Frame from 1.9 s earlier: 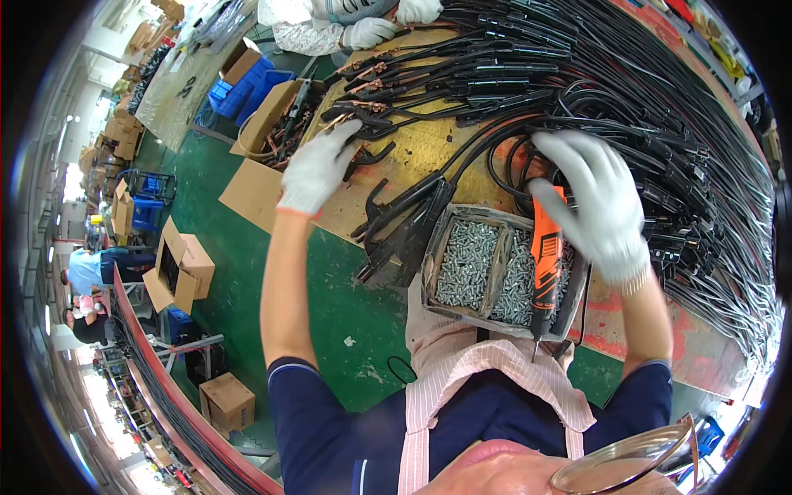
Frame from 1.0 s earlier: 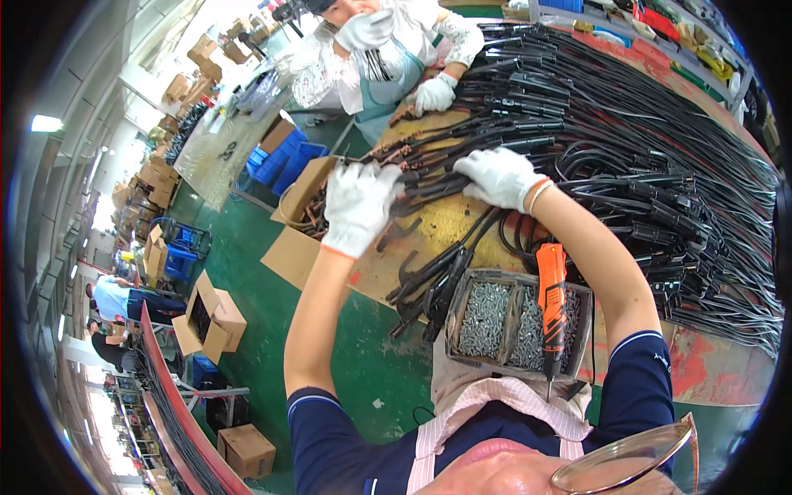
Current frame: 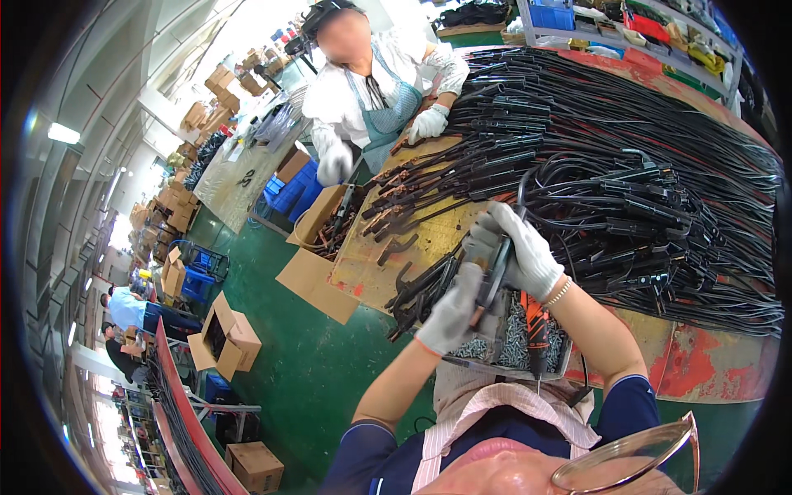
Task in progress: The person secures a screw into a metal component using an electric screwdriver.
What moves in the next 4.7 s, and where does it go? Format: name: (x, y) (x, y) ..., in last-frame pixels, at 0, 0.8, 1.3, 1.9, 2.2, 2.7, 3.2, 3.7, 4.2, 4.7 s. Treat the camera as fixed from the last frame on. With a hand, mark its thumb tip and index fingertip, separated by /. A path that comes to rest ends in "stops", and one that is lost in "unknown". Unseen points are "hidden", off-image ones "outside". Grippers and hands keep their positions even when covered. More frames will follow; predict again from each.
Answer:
orange electric screwdriver: (536, 324) (536, 324) (538, 308) (608, 283) (605, 276) (567, 284) (568, 289) (571, 273) stops
black electrode holder with cable: (493, 275) (502, 262) (473, 275) (467, 269) (457, 272) (459, 273) stops
left hand: (468, 267)/(495, 292) (496, 278)/(491, 253) (492, 294)/(488, 286) (466, 276)/(481, 278) (465, 276)/(479, 271) (476, 276)/(477, 287) (464, 267)/(478, 286) (449, 262)/(479, 293) stops
right hand: (498, 214)/(495, 214) (502, 194)/(501, 207) (527, 312)/(539, 268) (601, 280)/(588, 232) (606, 247)/(614, 216) (537, 272)/(553, 236) (560, 266)/(571, 232) (558, 250)/(566, 226) stops

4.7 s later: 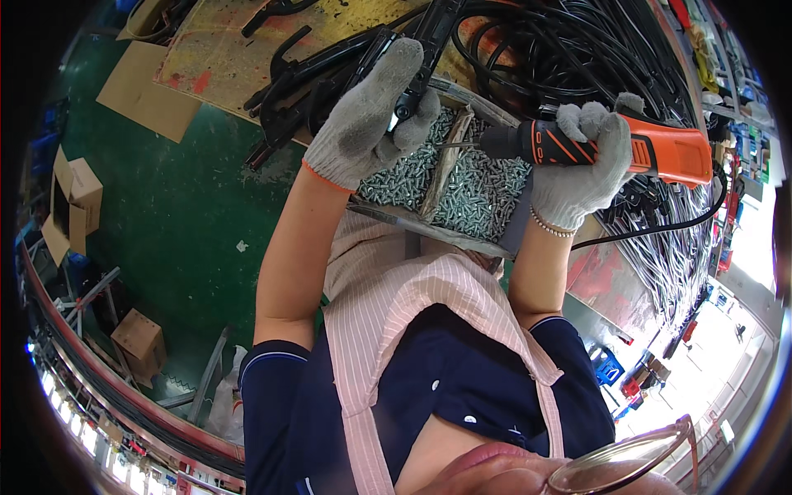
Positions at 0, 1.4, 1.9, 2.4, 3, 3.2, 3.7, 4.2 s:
orange electric screwdriver: (596, 146) (620, 182) (622, 203) (639, 191) (640, 240) (637, 238) (631, 232) (649, 231)
black electrode holder with cable: (423, 59) (423, 61) (434, 57) (437, 63) (485, 100) (486, 128) (480, 121) (477, 121)
left hand: (401, 37)/(434, 106) (387, 38)/(439, 80) (393, 43)/(442, 76) (370, 36)/(446, 66) (475, 137)/(463, 119) (482, 178)/(458, 138) (466, 176)/(463, 135) (474, 181)/(465, 132)
right hand: (609, 119)/(626, 100) (663, 176)/(687, 135) (606, 157)/(664, 139) (604, 143)/(632, 156) (650, 225)/(671, 205) (642, 219)/(661, 200) (630, 213)/(656, 198) (686, 234)/(693, 221)

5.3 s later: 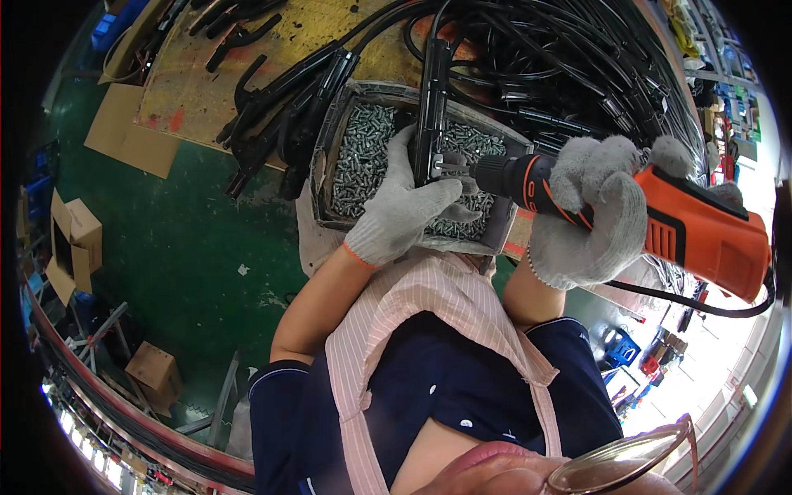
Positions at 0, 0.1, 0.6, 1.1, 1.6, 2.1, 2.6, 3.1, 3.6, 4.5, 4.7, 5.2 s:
orange electric screwdriver: (625, 208) (617, 210) (620, 194) (550, 151) (484, 150) (486, 159) stops
black electrode holder with cable: (431, 124) (429, 125) (428, 120) (304, 75) stops
black electrode holder with cable: hidden hidden hidden (248, 36) (248, 36) (242, 31) outside outside (307, 71) (444, 134) (457, 147) (454, 130)
left hand: (459, 184)/(419, 131) (459, 186)/(420, 133) (452, 180)/(419, 130) (285, 124)/(283, 66) (223, 69)/(231, 52) (247, 67)/(247, 51) unknown
right hand: (607, 178)/(663, 131) (601, 176)/(659, 133) (573, 162)/(627, 117) (539, 161)/(584, 99) (490, 153)/(524, 105) (495, 134)/(509, 81) outside (306, 15)/outside (342, 72)/(325, 13) (491, 9)/(485, 17) (500, 16)/(490, 29) outside/(477, 11)

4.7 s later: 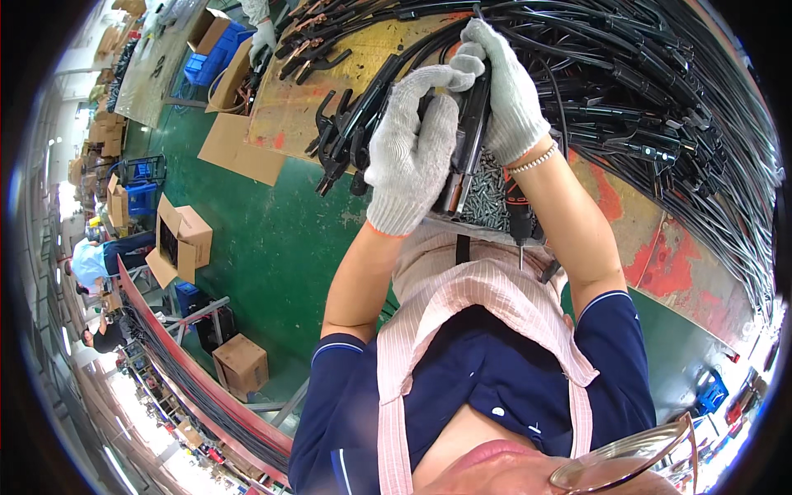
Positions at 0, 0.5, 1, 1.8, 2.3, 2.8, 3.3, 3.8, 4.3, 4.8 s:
orange electric screwdriver: (517, 198) (517, 198) (517, 198) (527, 145) (503, 120) (461, 108) (576, 124) (536, 132) (542, 181) (478, 155)
black electrode holder with cable: (468, 139) (460, 125) (449, 106) (408, 114) (393, 117) (401, 117) (425, 127) (432, 130) stops
left hand: (446, 105)/(448, 74) (437, 109)/(441, 92) (478, 164)/(431, 105) (417, 135)/(427, 152) (408, 147)/(416, 139) (413, 149)/(423, 123) (392, 135)/(446, 137) (379, 138)/(446, 125) (388, 138)/(444, 123) (392, 137)/(451, 127)
right hand: (479, 27)/(475, 40) (460, 15)/(458, 30) (440, 40)/(451, 32) (525, 150)/(541, 114) (556, 102)/(571, 59) (507, 99)/(518, 54) (642, 93)/(639, 69) (596, 103)/(618, 76) (565, 175)/(665, 106) (509, 184)/(552, 76)

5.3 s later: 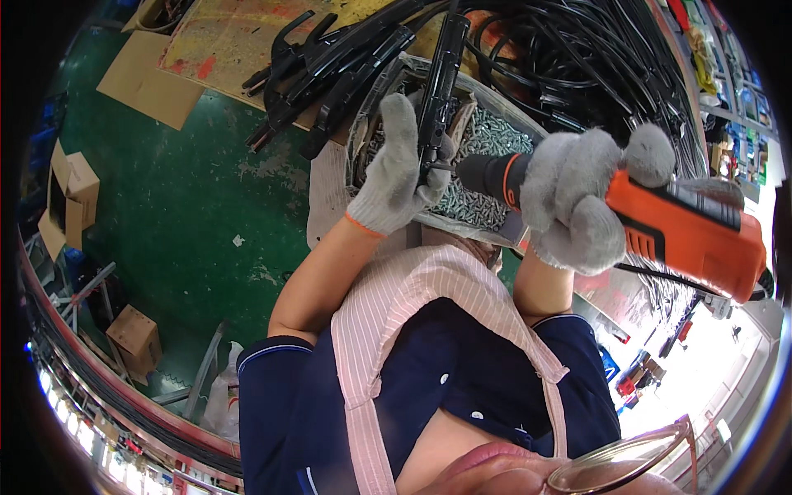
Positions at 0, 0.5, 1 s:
orange electric screwdriver: (613, 210) (633, 237) (613, 231)
left hand: (387, 92)/(446, 107) (459, 123)/(433, 105) (455, 149)/(450, 120)
right hand: (595, 247)/(680, 191) (632, 259)/(720, 236) (604, 226)/(626, 190)

